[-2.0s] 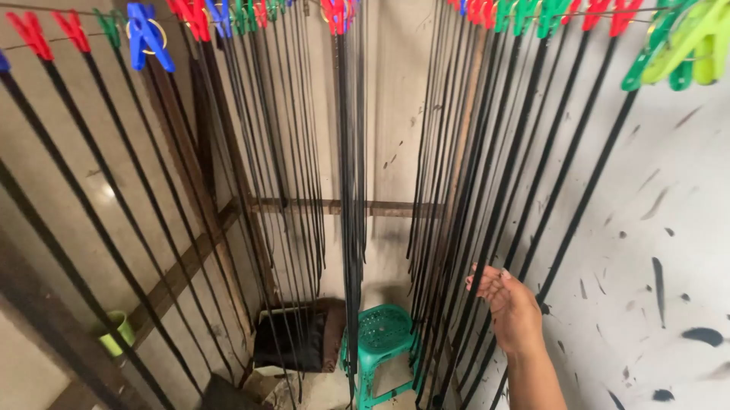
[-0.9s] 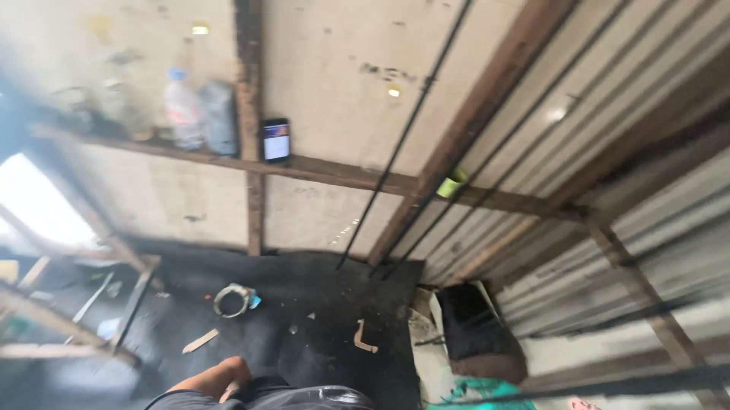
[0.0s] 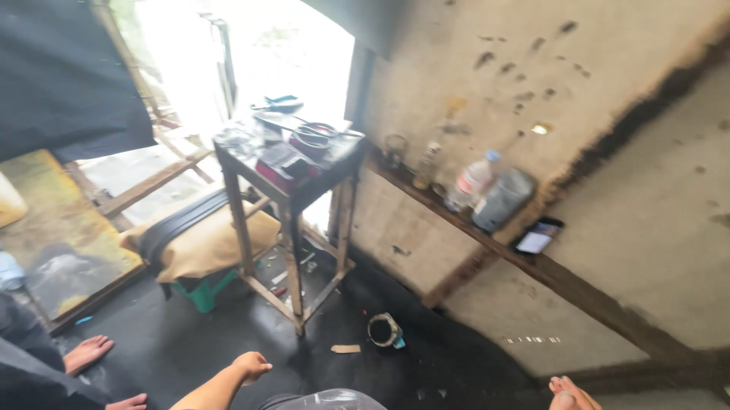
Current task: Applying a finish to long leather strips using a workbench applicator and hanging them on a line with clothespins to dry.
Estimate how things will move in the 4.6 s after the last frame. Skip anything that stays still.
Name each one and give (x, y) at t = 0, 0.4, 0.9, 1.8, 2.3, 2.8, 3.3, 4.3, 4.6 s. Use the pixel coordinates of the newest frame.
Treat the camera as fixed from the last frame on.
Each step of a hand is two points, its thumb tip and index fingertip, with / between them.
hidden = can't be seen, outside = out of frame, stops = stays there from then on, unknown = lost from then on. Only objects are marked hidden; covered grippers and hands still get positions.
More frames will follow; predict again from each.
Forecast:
long black leather strip: hidden hidden hidden (212, 207) (209, 205) (199, 207) (220, 206) (261, 84) (275, 94)
left hand: (276, 366)/(269, 370) (238, 356)/(235, 366) (207, 268)/(202, 269) (180, 227)/(171, 226) (173, 216)/(170, 221) (198, 212)/(201, 213) (213, 200)/(221, 195) (208, 52)/(212, 52) (220, 69)/(222, 68)
right hand: (565, 395)/(560, 377) (452, 268)/(450, 266) (332, 247)/(332, 245) (284, 296)/(286, 296) (290, 293)/(291, 292) (272, 247)/(272, 246) (229, 213)/(227, 216) (372, 169)/(381, 164) (377, 159)/(387, 148)

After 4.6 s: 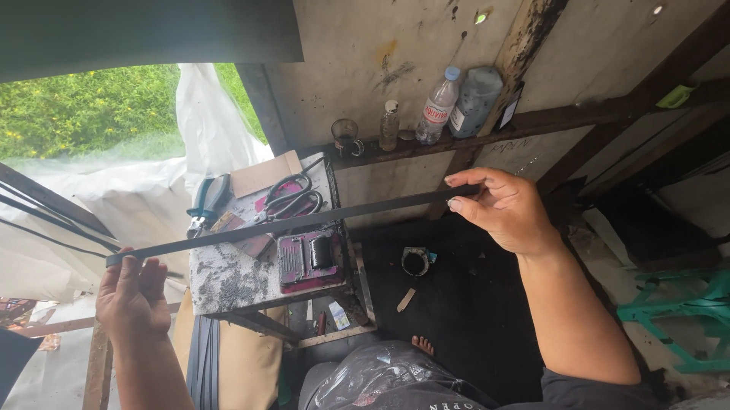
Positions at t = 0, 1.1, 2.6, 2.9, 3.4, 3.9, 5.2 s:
long black leather strip: (257, 230) (280, 223) (270, 236) (258, 244) (247, 252) (241, 258) (324, 247)
left hand: (129, 255)/(128, 251) (173, 246)/(173, 246) (233, 251)/(231, 241) (210, 254)/(210, 247) (194, 264)/(193, 262) (189, 265)/(187, 268) (277, 258)/(278, 257)
right hand: (454, 204)/(453, 184) (424, 196)/(435, 189) (349, 216)/(341, 214) (335, 232)/(330, 233) (326, 241)/(313, 243) (317, 245)/(306, 248) (397, 232)/(386, 237)

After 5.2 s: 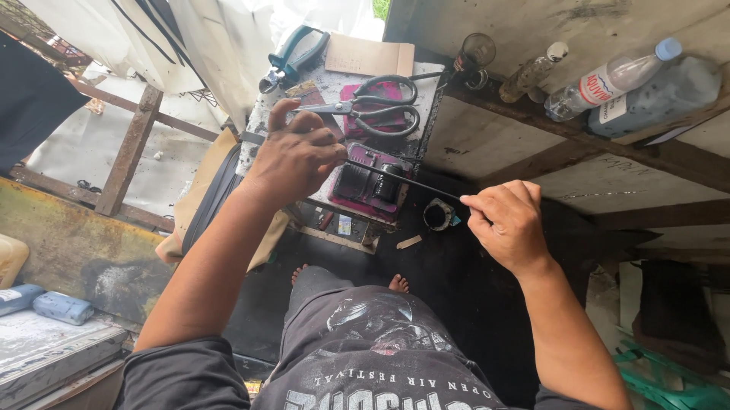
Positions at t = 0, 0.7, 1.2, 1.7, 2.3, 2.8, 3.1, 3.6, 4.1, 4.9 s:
long black leather strip: (394, 175) (432, 190) (428, 191) (406, 178) (338, 158) (346, 162) (369, 169) (410, 184) (441, 190) (384, 174)
left hand: (340, 159)/(342, 159) (385, 172)/(386, 173) (396, 175)/(397, 170) (390, 174)/(394, 168) (290, 145)/(291, 140) (296, 144)/(296, 144) (319, 153)/(319, 154) (356, 166)/(361, 171) (391, 176)/(391, 172) (338, 161)/(340, 152)
right hand: (478, 203)/(465, 203) (515, 222)/(505, 217) (510, 213)/(491, 209) (438, 187)/(425, 180) (421, 183)/(404, 178) (427, 186)/(408, 182) (450, 193)/(430, 190) (492, 212)/(473, 208) (513, 219)/(501, 212) (448, 190)/(435, 183)

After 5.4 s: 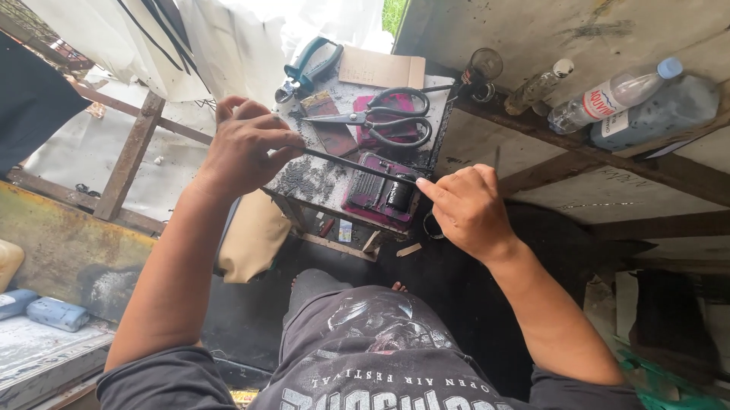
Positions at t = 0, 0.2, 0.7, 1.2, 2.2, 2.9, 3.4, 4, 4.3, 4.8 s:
long black leather strip: (358, 167) (354, 166) (387, 178) (431, 194) (458, 210) (386, 182) (355, 166) (387, 181) (415, 189) (453, 200)
left hand: (301, 148)/(302, 146) (299, 147)/(300, 145) (331, 160)/(332, 158) (372, 176)/(375, 176) (427, 193)/(429, 186) (325, 167)/(326, 157) (299, 149)/(297, 144) (328, 163)/(324, 162) (354, 167)/(351, 170) (392, 179)/(392, 185)
right hand: (438, 193)/(420, 184) (429, 194)/(413, 188) (463, 203)/(445, 198) (509, 223)/(489, 219) (510, 224)/(495, 217) (466, 203)/(454, 198) (431, 191)/(416, 186) (466, 204)/(446, 200) (493, 213)/(474, 210) (529, 227)/(510, 220)

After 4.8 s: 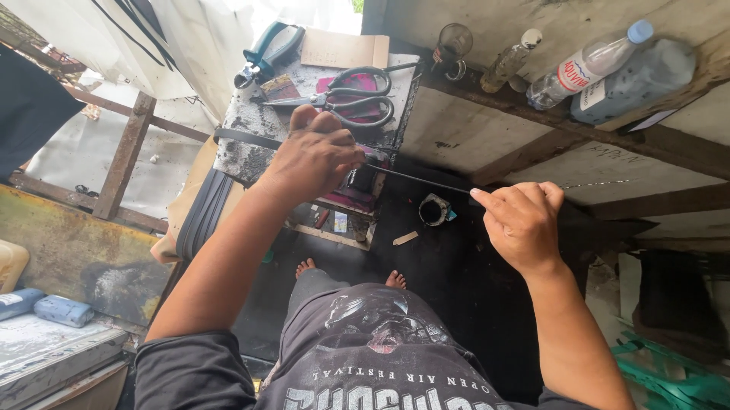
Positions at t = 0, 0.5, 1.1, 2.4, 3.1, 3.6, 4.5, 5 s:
long black leather strip: (417, 179) (437, 184) (399, 172) (356, 160) (411, 175) (429, 181) (381, 162) (347, 153)
left hand: (355, 160)/(355, 166) (378, 159)/(381, 155) (355, 157)/(367, 145) (299, 146)/(298, 145) (356, 159)/(355, 160) (369, 157)/(369, 154) (319, 146)/(320, 139) (284, 140)/(283, 133)
right hand: (496, 203)/(477, 198) (504, 199)/(489, 191) (441, 181)/(428, 170) (427, 178)/(407, 172) (482, 199)/(463, 194) (492, 198)/(479, 190) (444, 169)/(429, 165) (413, 171)/(399, 165)

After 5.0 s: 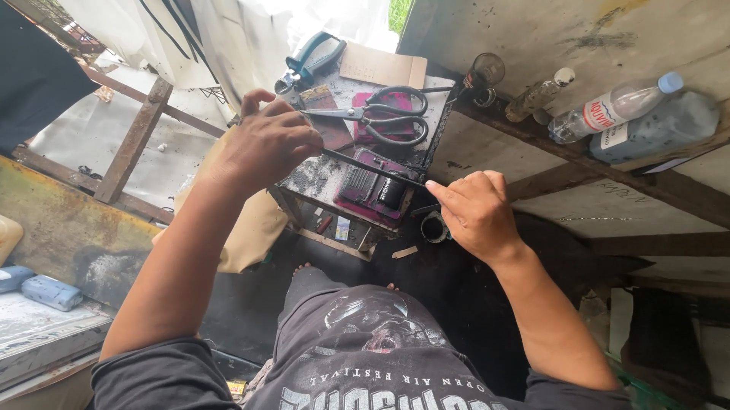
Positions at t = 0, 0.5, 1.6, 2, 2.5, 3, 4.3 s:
long black leather strip: (380, 171) (392, 179) (464, 201) (470, 205) (435, 186) (373, 164) (417, 189)
left hand: (318, 151)/(319, 145) (334, 158)/(329, 156) (410, 185)/(409, 182) (426, 183)/(428, 176) (390, 171)/(394, 163) (308, 141)/(310, 134) (349, 162)/(345, 167)
right hand: (443, 196)/(430, 188) (458, 201)/(440, 195) (519, 227)/(508, 219) (515, 212)/(500, 207) (480, 195)/(465, 189) (446, 191)/(428, 183) (484, 215)/(467, 210)

